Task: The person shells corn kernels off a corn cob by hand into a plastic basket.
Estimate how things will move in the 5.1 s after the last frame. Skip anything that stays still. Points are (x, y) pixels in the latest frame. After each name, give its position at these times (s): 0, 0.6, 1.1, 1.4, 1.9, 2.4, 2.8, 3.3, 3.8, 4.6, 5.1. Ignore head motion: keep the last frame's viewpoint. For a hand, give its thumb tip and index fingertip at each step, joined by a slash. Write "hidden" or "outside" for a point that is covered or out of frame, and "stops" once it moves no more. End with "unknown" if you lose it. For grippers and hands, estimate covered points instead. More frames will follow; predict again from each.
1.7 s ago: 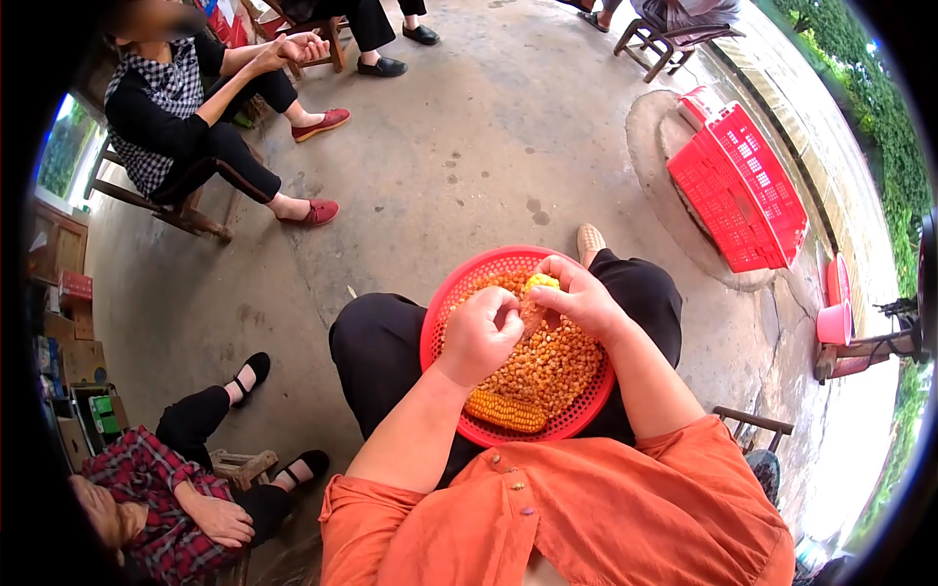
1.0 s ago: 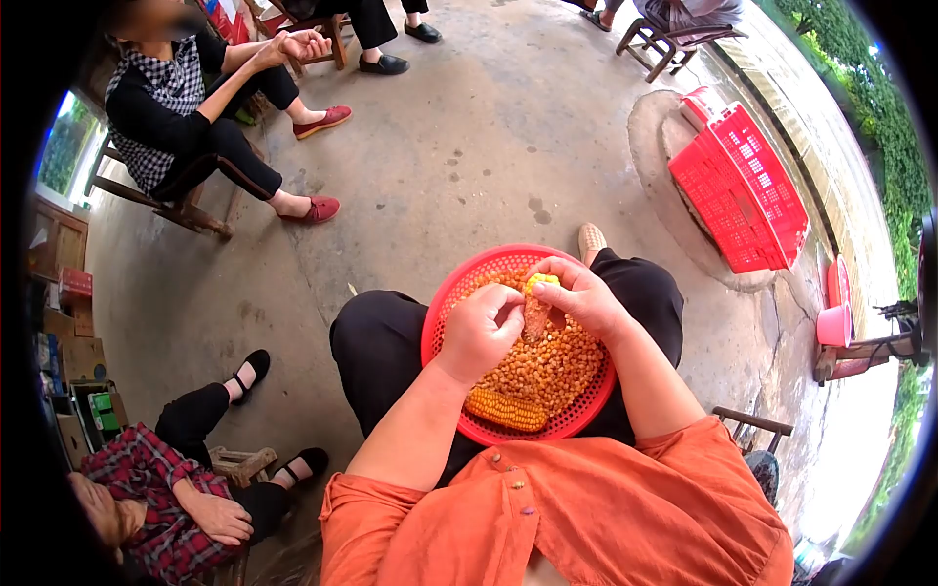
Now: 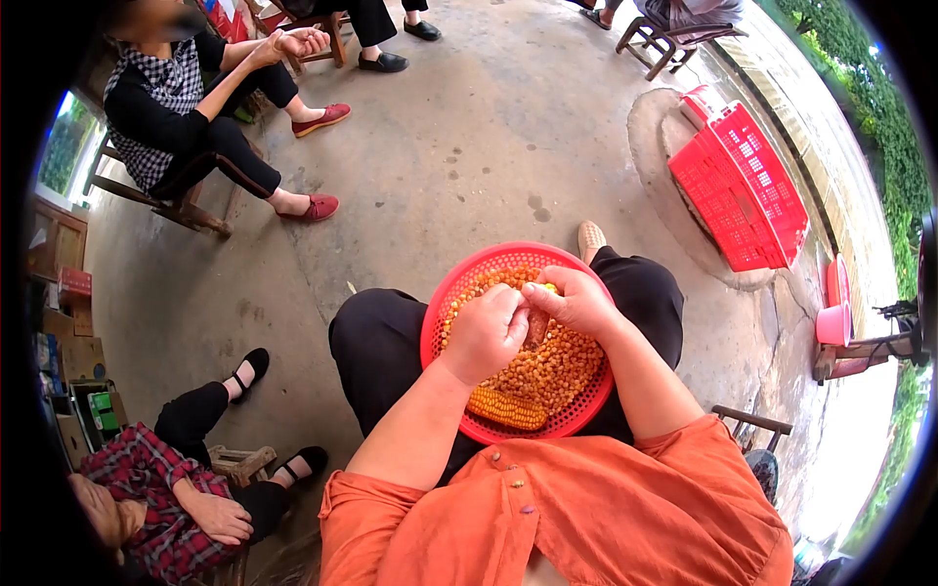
partly shelled corn cob: (538, 314) (541, 314) (538, 312) (540, 308) (536, 311) (535, 312) (542, 303) (545, 299) (542, 306) (537, 298) (519, 303)
left hand: (522, 310)/(523, 308) (526, 315)/(524, 311) (520, 312)/(517, 309) (519, 310)/(517, 307) (520, 314)/(522, 309) (522, 315)/(519, 310) (508, 300)/(509, 303) (521, 312)/(524, 307) (521, 318)/(519, 313) (537, 320)/(531, 292) (509, 294)/(518, 290)
right hand: (526, 290)/(535, 300) (527, 286)/(536, 302) (525, 287)/(531, 299) (531, 280)/(534, 291) (523, 288)/(533, 298) (521, 289)/(530, 297) (539, 272)/(537, 284) (549, 262)/(538, 274) (542, 273)/(534, 280) (552, 257)/(539, 277) (538, 280)/(521, 285)

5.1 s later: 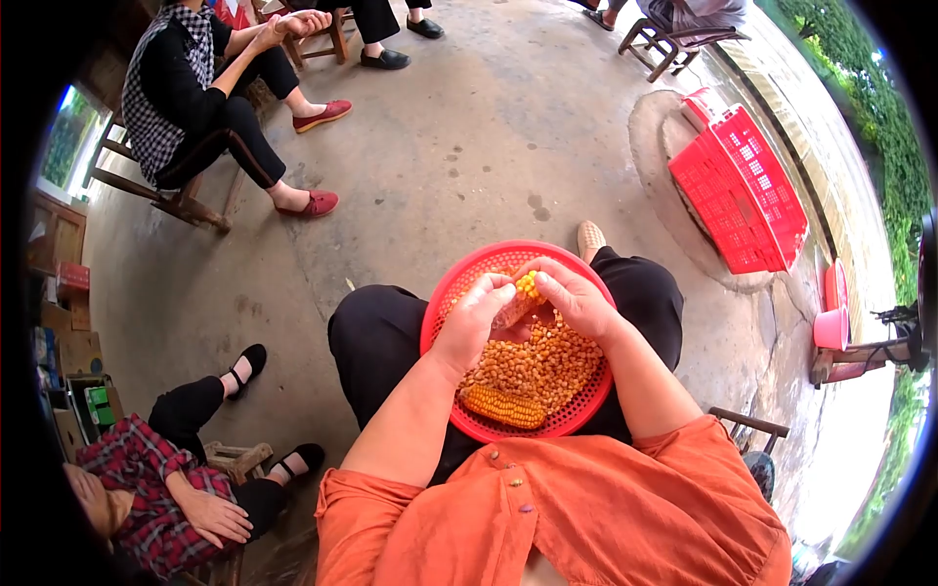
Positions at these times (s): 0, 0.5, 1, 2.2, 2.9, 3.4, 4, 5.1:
left hand: (510, 289)/(518, 285) (506, 302)/(511, 296) (504, 309)/(511, 293) (504, 290)/(510, 278) (504, 298)/(512, 280) (502, 294)/(510, 281) (503, 304)/(506, 287) (507, 308)/(512, 283)
right hand: (539, 274)/(522, 279) (522, 304)/(508, 297) (514, 318)/(504, 295) (524, 299)/(511, 277) (524, 303)/(509, 279) (521, 304)/(509, 282) (521, 312)/(509, 287) (526, 311)/(511, 284)

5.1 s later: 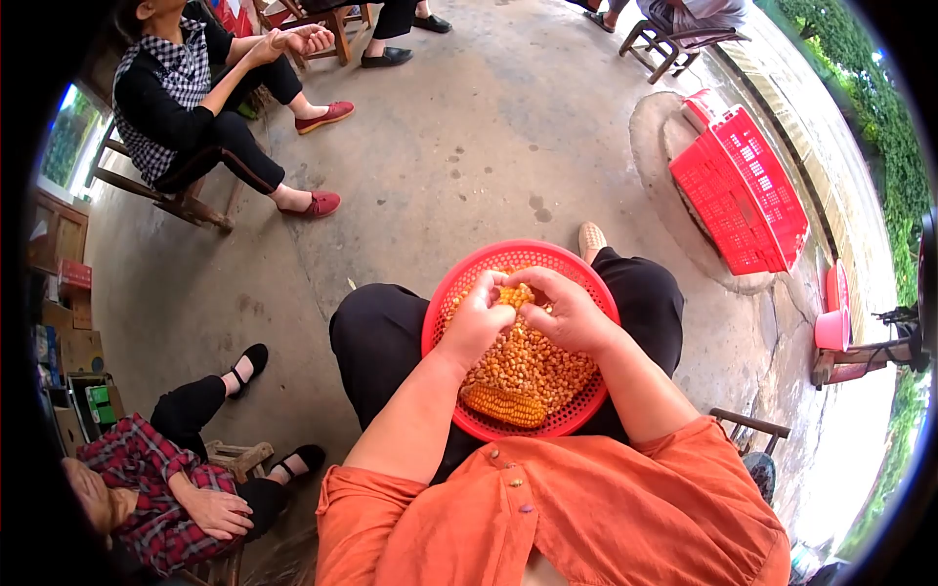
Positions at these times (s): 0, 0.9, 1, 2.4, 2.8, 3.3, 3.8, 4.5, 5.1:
partly shelled corn cob: (511, 299) (523, 281) (523, 281) (520, 276) (523, 290) stops
left hand: (508, 308)/(513, 284) (516, 294)/(519, 269) (517, 294)/(519, 269) (517, 294)/(512, 261) (530, 309)/(523, 261) (530, 308)/(522, 262) (527, 309)/(523, 263) (525, 312)/(523, 266) (528, 304)/(517, 266)
right hand: (526, 311)/(512, 285) (527, 287)/(520, 266) (530, 290)/(520, 265) (538, 285)/(531, 254) (539, 289)/(529, 262) (543, 297)/(528, 263) (538, 297)/(528, 264) stops

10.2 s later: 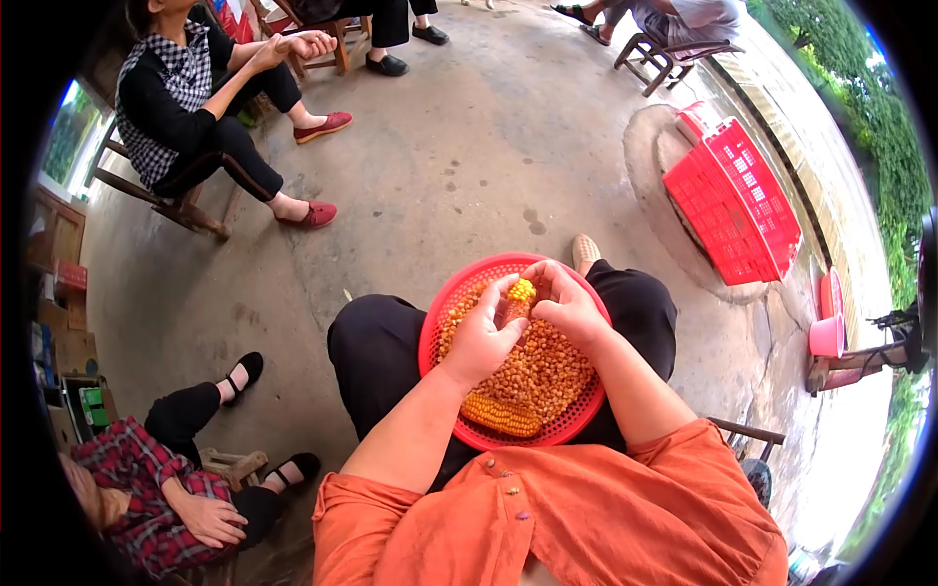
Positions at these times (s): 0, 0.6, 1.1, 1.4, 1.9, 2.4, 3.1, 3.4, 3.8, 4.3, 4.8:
left hand: (527, 319)/(520, 279) (522, 318)/(511, 276) (518, 315)/(501, 273) (523, 322)/(508, 280) (519, 309)/(501, 266) (514, 312)/(497, 261) (521, 313)/(506, 270) (510, 305)/(508, 273) (505, 308)/(506, 287) (503, 315)/(501, 292) (508, 319)/(505, 294)
right hand: (534, 309)/(524, 277) (533, 296)/(533, 280) (527, 302)/(529, 298) (531, 301)/(537, 300) (531, 304)/(530, 301) (525, 304)/(530, 299) (537, 298)/(537, 302) (534, 291)/(534, 284) (525, 308)/(512, 284) (524, 324)/(513, 292) (529, 329)/(511, 290)

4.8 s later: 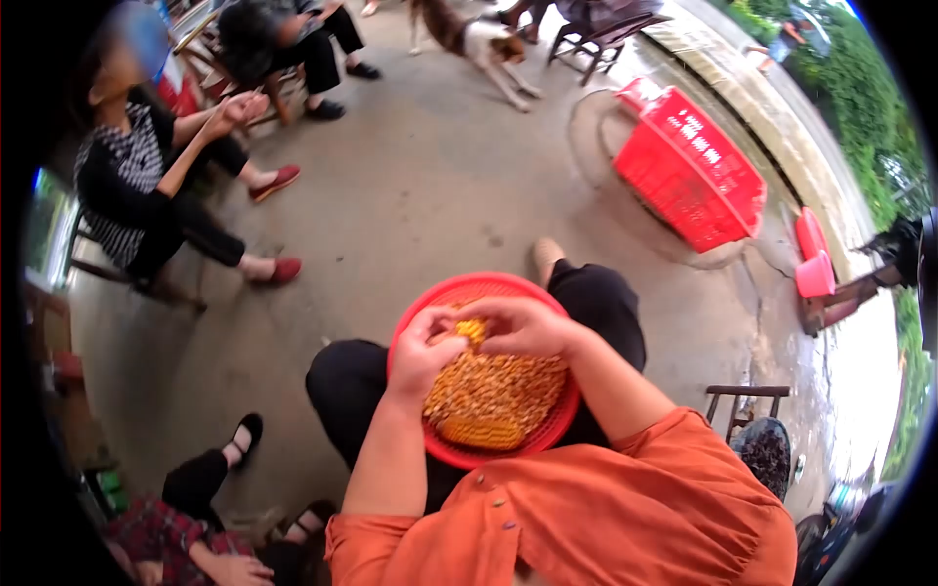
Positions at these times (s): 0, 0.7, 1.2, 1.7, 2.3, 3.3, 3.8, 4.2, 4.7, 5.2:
left hand: (462, 341)/(455, 318) (448, 329)/(441, 327) (452, 334)/(450, 330) (446, 339)/(442, 336) (438, 342)/(437, 345) (455, 327)/(442, 299) stops
right hand: (483, 348)/(457, 314) (468, 337)/(468, 307) (473, 343)/(460, 309) (467, 350)/(454, 313) (473, 330)/(465, 303) (472, 332)/(463, 307) (472, 341)/(462, 311) stops

